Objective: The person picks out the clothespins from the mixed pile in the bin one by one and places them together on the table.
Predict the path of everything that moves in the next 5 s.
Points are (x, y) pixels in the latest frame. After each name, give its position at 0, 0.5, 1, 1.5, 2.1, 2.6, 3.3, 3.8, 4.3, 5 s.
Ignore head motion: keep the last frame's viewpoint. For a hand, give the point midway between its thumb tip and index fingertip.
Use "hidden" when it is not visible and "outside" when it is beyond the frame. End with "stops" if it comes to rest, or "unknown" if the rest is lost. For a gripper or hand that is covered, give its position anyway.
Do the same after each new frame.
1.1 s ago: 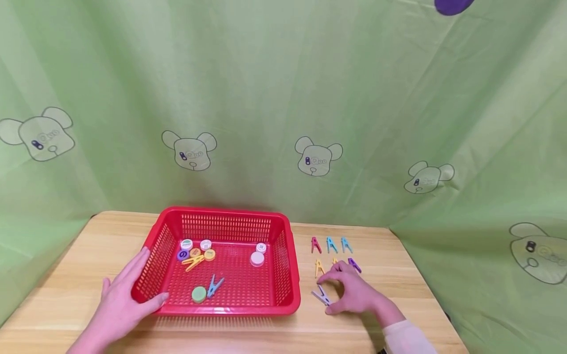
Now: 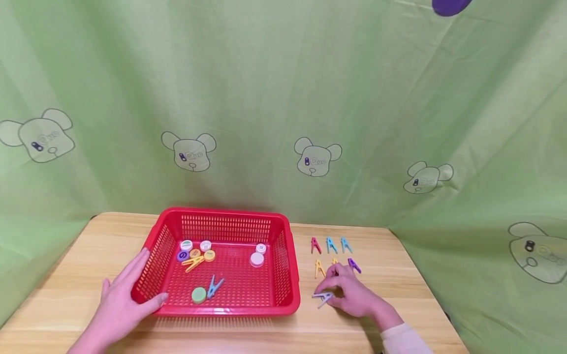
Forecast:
right hand: (334, 295) (334, 297) (337, 298) (340, 297) (339, 297) (339, 297) (338, 298) (338, 296) (338, 289) (324, 263)

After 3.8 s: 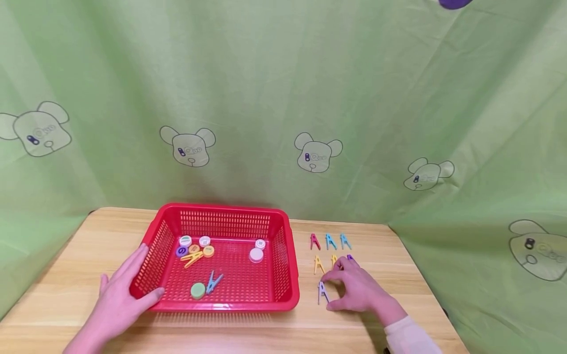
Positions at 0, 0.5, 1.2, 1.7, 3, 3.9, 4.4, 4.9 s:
right hand: (337, 292) (337, 286) (323, 259) (302, 244) (250, 235) (228, 246) (219, 250) (216, 263)

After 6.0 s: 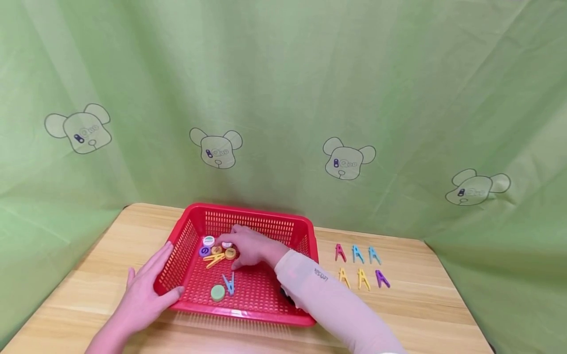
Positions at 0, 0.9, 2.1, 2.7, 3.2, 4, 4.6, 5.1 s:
light blue clothespin: (229, 284) (228, 285) (227, 283) (227, 279) (228, 271) (236, 260) (242, 255) (252, 246)
right hand: (237, 256) (236, 260) (239, 286) (239, 281) (238, 272) (246, 260) (253, 255) (264, 248)

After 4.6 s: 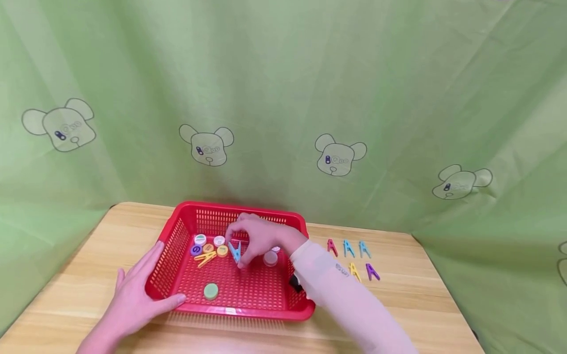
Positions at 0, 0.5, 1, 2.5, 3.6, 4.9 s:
light blue clothespin: (236, 253) (245, 244) (264, 244) (316, 254) (344, 274) (362, 301)
right hand: (247, 253) (257, 245) (277, 244) (327, 251) (355, 275) (372, 300)

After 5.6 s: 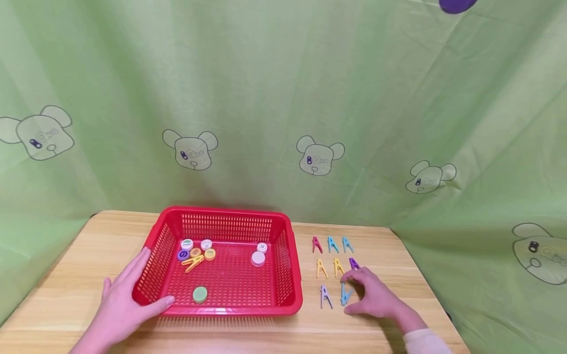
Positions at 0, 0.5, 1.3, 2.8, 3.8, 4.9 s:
right hand: (356, 293) (361, 285) (362, 291) (360, 291) (360, 292) (351, 272)

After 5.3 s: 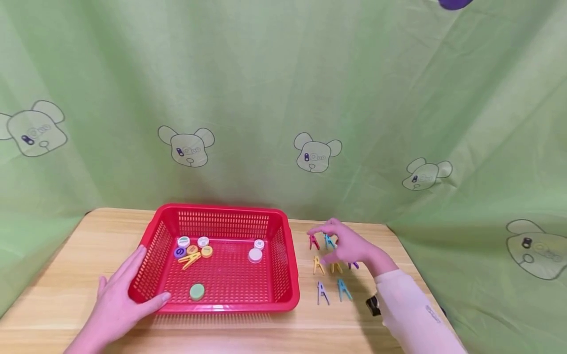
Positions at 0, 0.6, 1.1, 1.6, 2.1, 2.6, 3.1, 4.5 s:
right hand: (326, 246) (287, 232) (257, 226) (230, 228) (215, 247) (210, 255) (206, 264) (216, 259)

